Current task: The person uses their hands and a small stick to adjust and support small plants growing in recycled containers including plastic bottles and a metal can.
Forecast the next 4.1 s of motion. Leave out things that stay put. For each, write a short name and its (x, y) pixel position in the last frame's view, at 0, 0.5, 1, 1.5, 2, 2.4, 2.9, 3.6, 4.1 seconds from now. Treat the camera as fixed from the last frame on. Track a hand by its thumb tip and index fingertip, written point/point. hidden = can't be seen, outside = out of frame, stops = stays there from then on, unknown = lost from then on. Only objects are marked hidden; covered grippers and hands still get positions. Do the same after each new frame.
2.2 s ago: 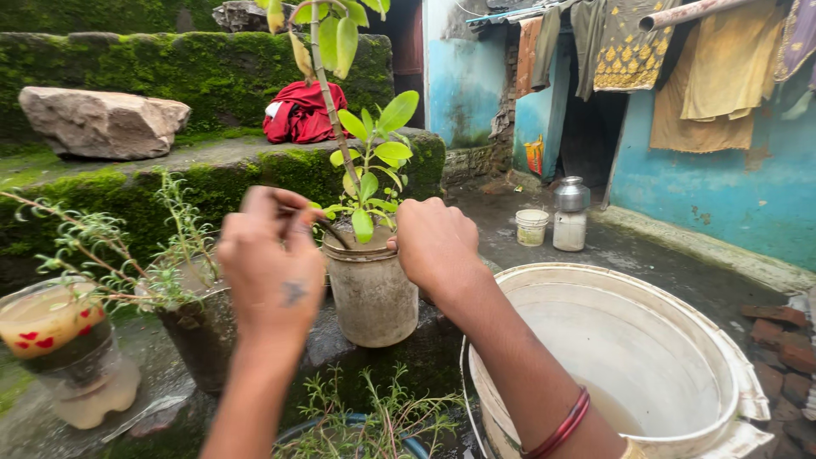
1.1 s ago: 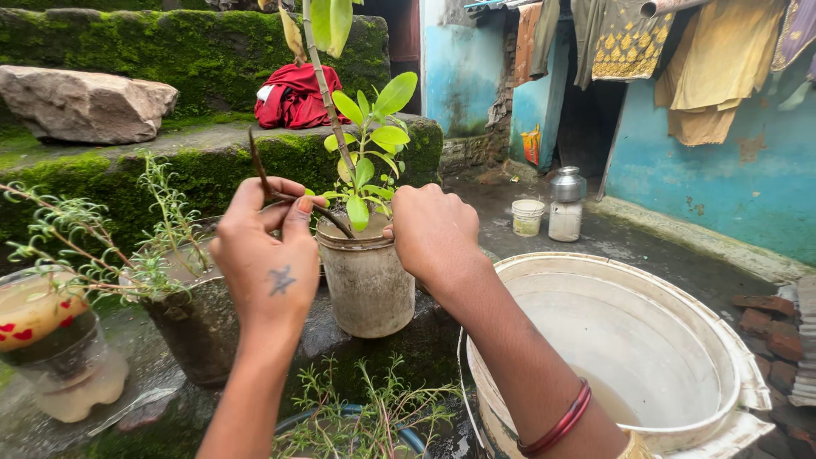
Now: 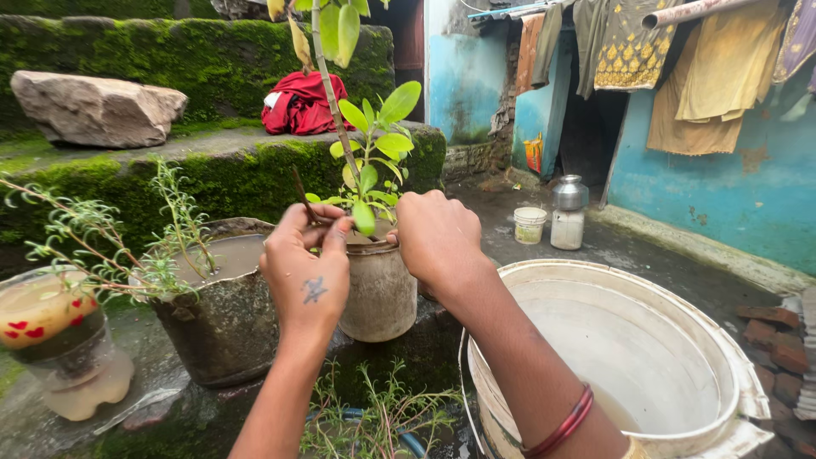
thin curved brown stick: (324, 221) (311, 217) (317, 222) (304, 213) (317, 218) (316, 210) (315, 217) (320, 223) (317, 208)
left hand: (340, 222)/(335, 219) (329, 216)/(325, 211) (336, 225)/(333, 222) (323, 214)/(319, 213) (338, 220)/(332, 220) (335, 210)/(329, 213) (342, 222)/(336, 219) (342, 227)/(338, 227) (328, 207)/(325, 207)

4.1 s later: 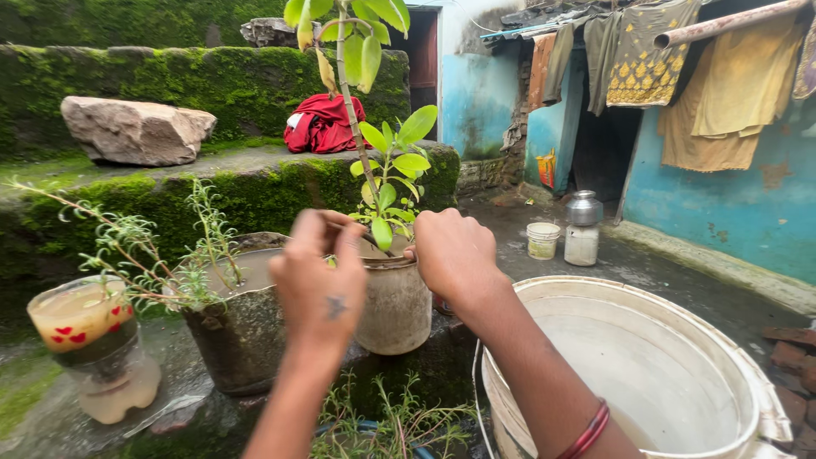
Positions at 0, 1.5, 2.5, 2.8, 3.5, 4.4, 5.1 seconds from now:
thin curved brown stick: (339, 226) (337, 219) (296, 212) (292, 213) (310, 225) (327, 221) (341, 228)
left hand: (350, 224)/(347, 225) (348, 224)/(347, 218) (301, 208)/(298, 204) (295, 208)/(292, 205) (325, 226)/(319, 219) (345, 215)/(340, 211) (350, 223)/(348, 221)

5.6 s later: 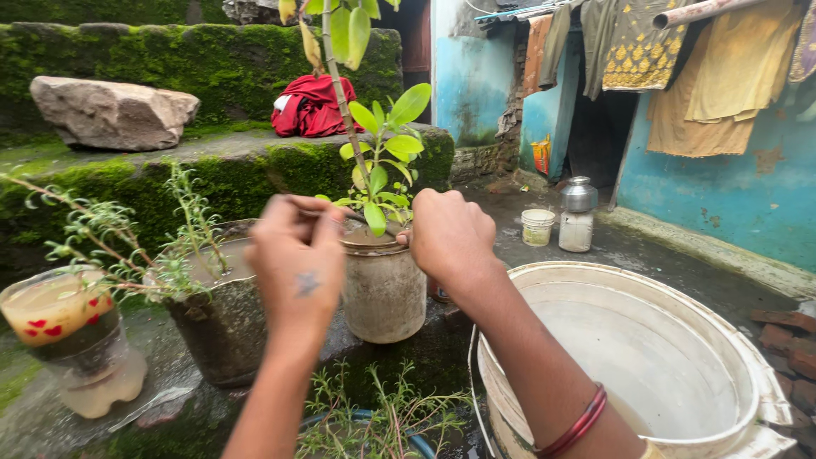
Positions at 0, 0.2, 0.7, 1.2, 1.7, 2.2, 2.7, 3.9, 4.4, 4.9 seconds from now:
thin curved brown stick: (329, 213) (327, 221) (310, 208) (334, 224) (325, 215) (320, 216) (315, 208) (320, 213) (321, 211) (305, 199)
left hand: (331, 211)/(329, 211) (336, 216)/(335, 214) (316, 207)/(312, 205) (347, 229)/(344, 224) (337, 217)/(335, 212) (323, 215)/(325, 211) (328, 208)/(323, 204) (329, 213)/(323, 208) (328, 217)/(324, 204) (312, 197)/(308, 190)

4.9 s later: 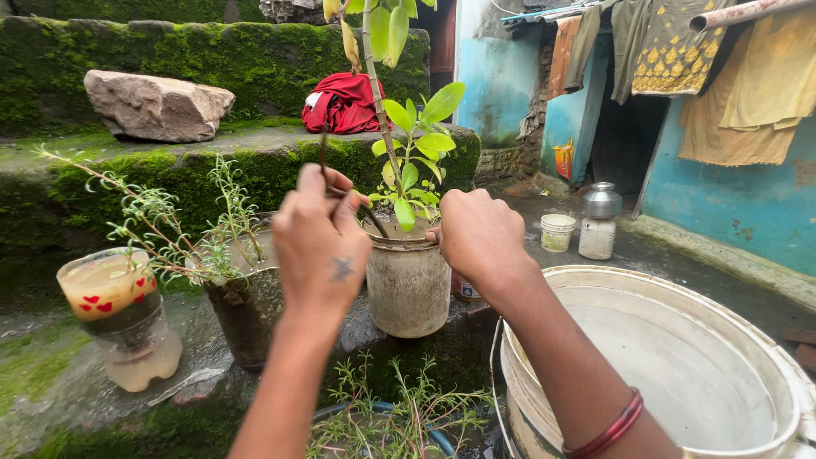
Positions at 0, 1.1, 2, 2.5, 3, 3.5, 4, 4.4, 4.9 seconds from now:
thin curved brown stick: (340, 193) (335, 184) (336, 202) (360, 186) (412, 201) (404, 180) (439, 170) (434, 171) (429, 180)
left hand: (347, 192)/(344, 184) (339, 187)/(339, 180) (345, 198)/(342, 198) (358, 206)/(365, 187) (399, 213)/(400, 191) (381, 247)/(386, 238) stops
right hand: (428, 239)/(457, 224) (427, 238)/(457, 226) (427, 237)/(458, 223) (428, 239)/(458, 222) (422, 217)/(417, 196) (409, 194)/(406, 182) (445, 188)/(445, 187) (444, 192)/(447, 188) (438, 201)/(443, 192)

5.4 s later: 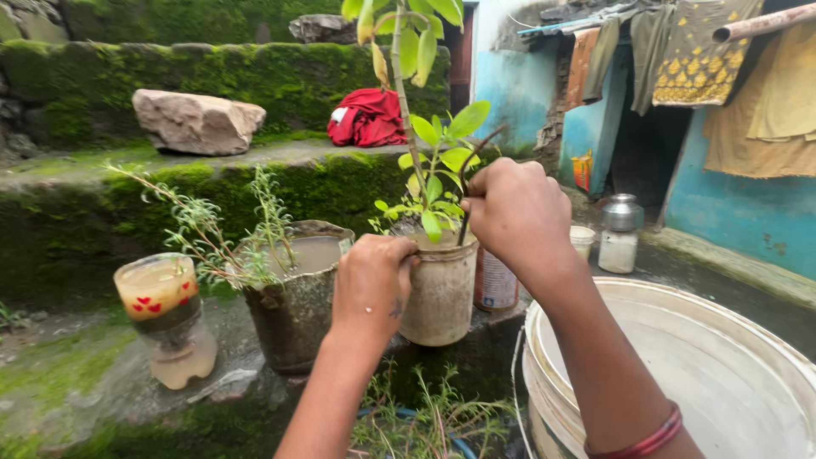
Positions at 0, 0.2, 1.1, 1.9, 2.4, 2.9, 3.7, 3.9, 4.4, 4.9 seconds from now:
thin curved brown stick: (464, 181) (461, 193) (435, 204) (446, 182) (447, 194) (464, 168) (450, 195) (460, 171) (455, 194) (451, 186)
right hand: (468, 205)/(473, 194) (463, 211)/(466, 201) (443, 221)/(444, 211) (456, 202)/(454, 192) (452, 213)/(454, 209) (470, 187)/(471, 179) (456, 218)/(457, 206) (466, 198)/(470, 188) (456, 221)/(458, 201) (460, 206)/(463, 193)

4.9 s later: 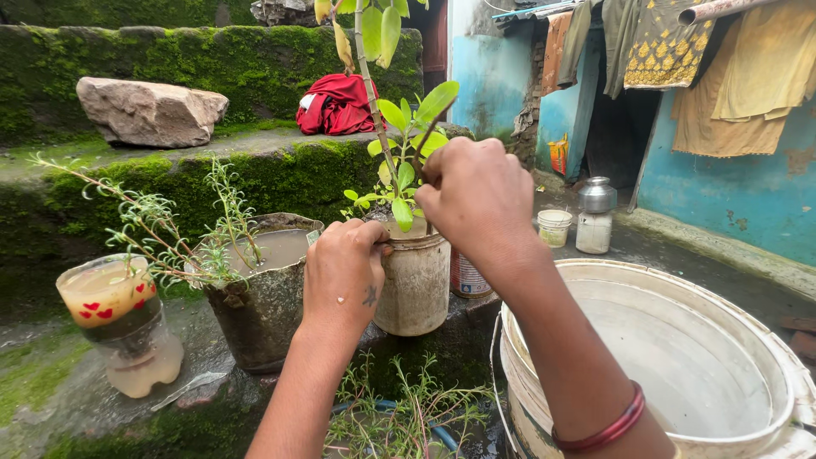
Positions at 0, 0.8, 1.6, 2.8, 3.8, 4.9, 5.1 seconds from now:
thin curved brown stick: (420, 172) (431, 182) (436, 165) (423, 177) (391, 178) (309, 186) (305, 208)
left hand: (380, 244)/(380, 243) (380, 246)/(380, 243) (377, 250)/(383, 244) (377, 265)/(383, 237) (373, 301)/(367, 214) (271, 319)/(265, 265) (269, 315)/(266, 271)
right hand: (429, 192)/(432, 179) (436, 209)/(437, 193) (447, 190)/(445, 175) (423, 200)/(427, 184) (387, 195)/(393, 181) (300, 198)/(308, 189) (298, 216)/(306, 206)

